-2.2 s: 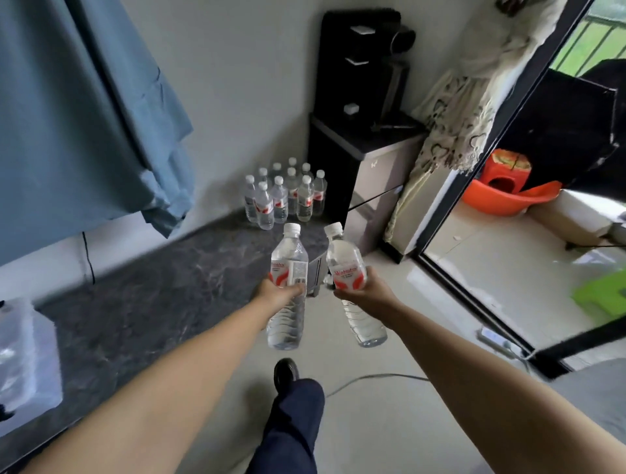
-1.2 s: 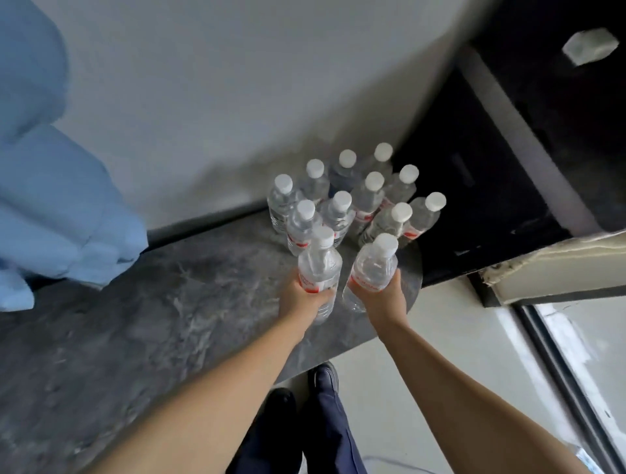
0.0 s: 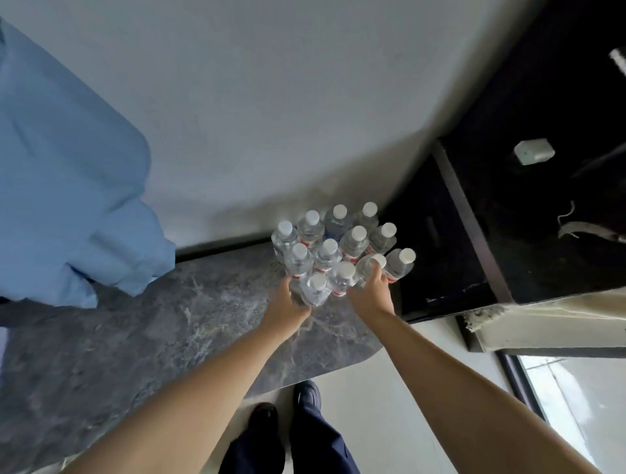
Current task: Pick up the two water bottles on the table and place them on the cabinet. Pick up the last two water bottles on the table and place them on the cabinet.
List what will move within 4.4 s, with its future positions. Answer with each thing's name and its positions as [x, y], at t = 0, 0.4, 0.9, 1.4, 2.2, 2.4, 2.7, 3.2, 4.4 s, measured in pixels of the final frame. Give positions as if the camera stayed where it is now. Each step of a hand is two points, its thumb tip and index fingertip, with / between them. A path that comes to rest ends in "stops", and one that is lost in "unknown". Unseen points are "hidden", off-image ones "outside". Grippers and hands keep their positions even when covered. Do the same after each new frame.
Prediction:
clear water bottle with red label and white cap: [314, 291] [310, 308] hidden hidden hidden hidden hidden hidden hidden
left hand: [310, 307]/[294, 277] [242, 281]/[225, 253] outside unknown
right hand: [347, 287]/[369, 260] [297, 263]/[294, 240] outside unknown

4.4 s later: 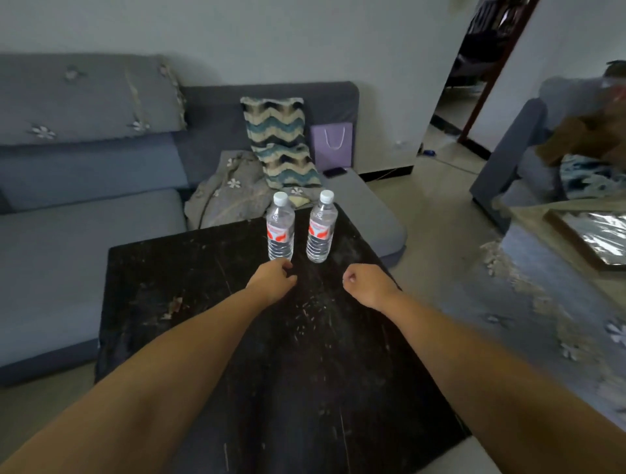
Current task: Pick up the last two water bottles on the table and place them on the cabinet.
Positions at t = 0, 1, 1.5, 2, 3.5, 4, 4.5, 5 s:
clear water bottle with red label and white cap: [280, 230] [277, 229] [289, 256] [359, 290] hidden hidden hidden hidden
clear water bottle with red label and white cap: [321, 228] [321, 225] [342, 249] [420, 309] hidden hidden hidden hidden
left hand: [294, 278]/[289, 269] [294, 237]/[270, 231] [307, 258]/[285, 256] [376, 303]/[357, 285] unknown
right hand: [346, 279]/[346, 285] [311, 239]/[323, 225] [328, 254]/[343, 246] [401, 312]/[411, 305] unknown

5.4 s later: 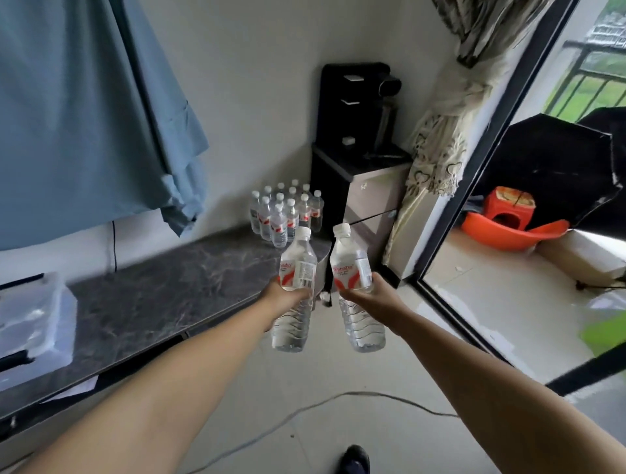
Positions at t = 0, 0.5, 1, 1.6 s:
clear water bottle with red label and white cap: [295, 290] [315, 236] [303, 211] [299, 229]
clear water bottle with red label and white cap: [355, 288] [359, 223] [331, 200] [313, 223]
left hand: [312, 293]/[302, 284] [332, 232]/[318, 234] [313, 216]/[301, 213] [306, 232]/[295, 224]
right hand: [333, 288]/[348, 289] [346, 221]/[354, 226] [324, 203]/[332, 200] [307, 229]/[314, 224]

